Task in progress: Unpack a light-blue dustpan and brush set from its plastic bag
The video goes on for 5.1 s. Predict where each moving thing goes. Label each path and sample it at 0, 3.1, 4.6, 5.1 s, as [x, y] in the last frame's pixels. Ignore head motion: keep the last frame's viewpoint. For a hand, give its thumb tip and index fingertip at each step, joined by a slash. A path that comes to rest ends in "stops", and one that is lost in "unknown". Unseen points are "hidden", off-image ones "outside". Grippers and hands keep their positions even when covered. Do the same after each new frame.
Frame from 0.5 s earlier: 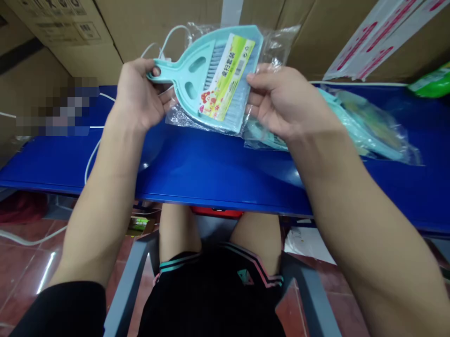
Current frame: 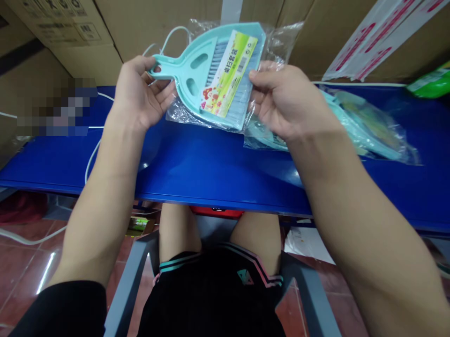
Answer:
bagged light-blue dustpan and brush set: [217, 77] [433, 130] stops
light-blue dustpan: hidden [245, 132] [203, 86] [210, 93]
light-blue hand brush: hidden [247, 131] [198, 87] [205, 93]
clear plastic bag: hidden [247, 136] [208, 90] [214, 98]
colorful paper label card: hidden hidden [220, 82] [221, 96]
left hand: [157, 63]/[152, 67] [214, 110]/[226, 96] [163, 93]/[171, 82] [169, 102]/[178, 88]

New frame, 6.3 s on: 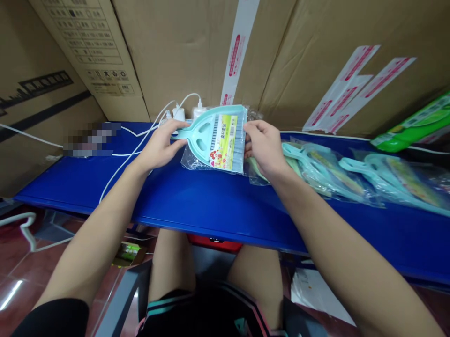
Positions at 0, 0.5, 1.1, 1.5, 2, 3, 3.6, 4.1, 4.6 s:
light-blue dustpan: [216, 139] [214, 139] [219, 139] [219, 138] [271, 99] [248, 115] [250, 112] [227, 111] [180, 108]
light-blue hand brush: [212, 139] [210, 139] [214, 137] [215, 136] [265, 100] [242, 114] [243, 110] [227, 109] [182, 106]
clear plastic bag: [217, 141] [215, 144] [217, 144] [205, 134] [204, 147] [201, 175] stops
colorful paper label card: [224, 142] [225, 143] [228, 143] [228, 145] [282, 109] [259, 121] [255, 120] [245, 126] [233, 159]
left hand: [184, 141]/[190, 129] [184, 140]/[189, 130] [180, 124]/[175, 106] [188, 133]/[177, 117] unknown
right hand: [239, 126]/[239, 129] [234, 124]/[237, 130] [221, 131]/[224, 130] [227, 135]/[227, 133] [275, 113]/[276, 107] [258, 120]/[261, 118] [257, 118]/[258, 113] [244, 121]/[244, 122] [221, 155]/[228, 159]

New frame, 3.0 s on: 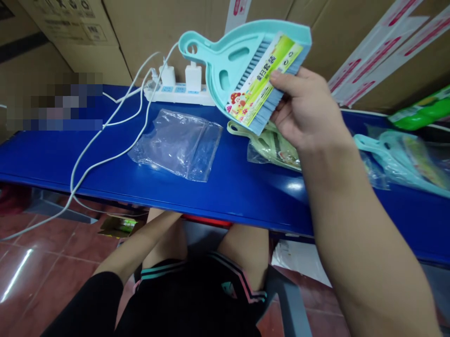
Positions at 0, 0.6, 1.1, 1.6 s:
light-blue dustpan: [252, 71] [255, 66] [224, 61] [160, 51]
light-blue hand brush: [245, 69] [246, 63] [224, 57] [163, 49]
colorful paper label card: [266, 81] [261, 78] [247, 86] [229, 132]
right hand: [265, 79]/[268, 75] [263, 76]/[265, 67] [246, 78]/[246, 82] [215, 126]/[223, 132]

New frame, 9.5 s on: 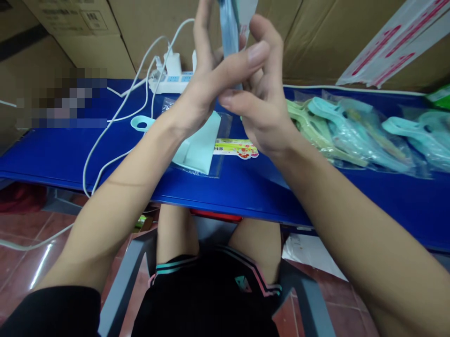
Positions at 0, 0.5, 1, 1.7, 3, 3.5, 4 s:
light-blue hand brush: [229, 33] [215, 27] [211, 28] [211, 35] hidden hidden [217, 34]
right hand: [220, 102]/[254, 27] [208, 96]/[226, 32] [209, 94]/[228, 41] [210, 93]/[231, 57] [203, 239]/[204, 225] [200, 234]/[201, 223] unknown

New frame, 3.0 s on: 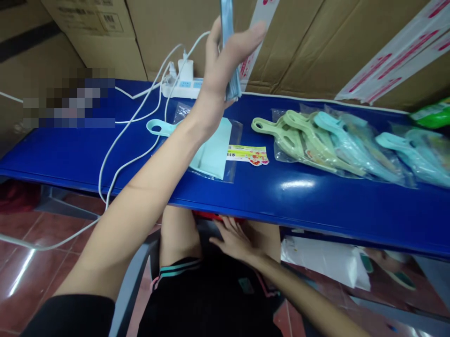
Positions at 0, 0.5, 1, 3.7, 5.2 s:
light-blue hand brush: hidden hidden [243, 49] [257, 69] [244, 80]

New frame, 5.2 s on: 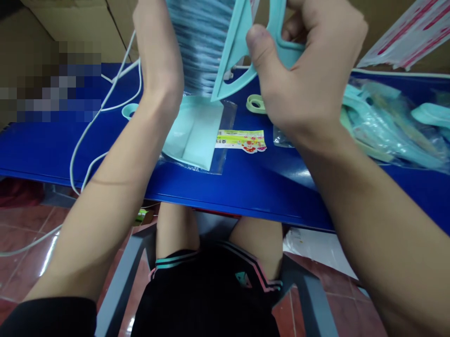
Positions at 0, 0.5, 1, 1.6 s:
light-blue hand brush: [225, 42] [228, 48] outside outside
right hand: [247, 41]/[253, 25] [244, 54]/[262, 44] [241, 49]/[251, 10] outside/[340, 2]

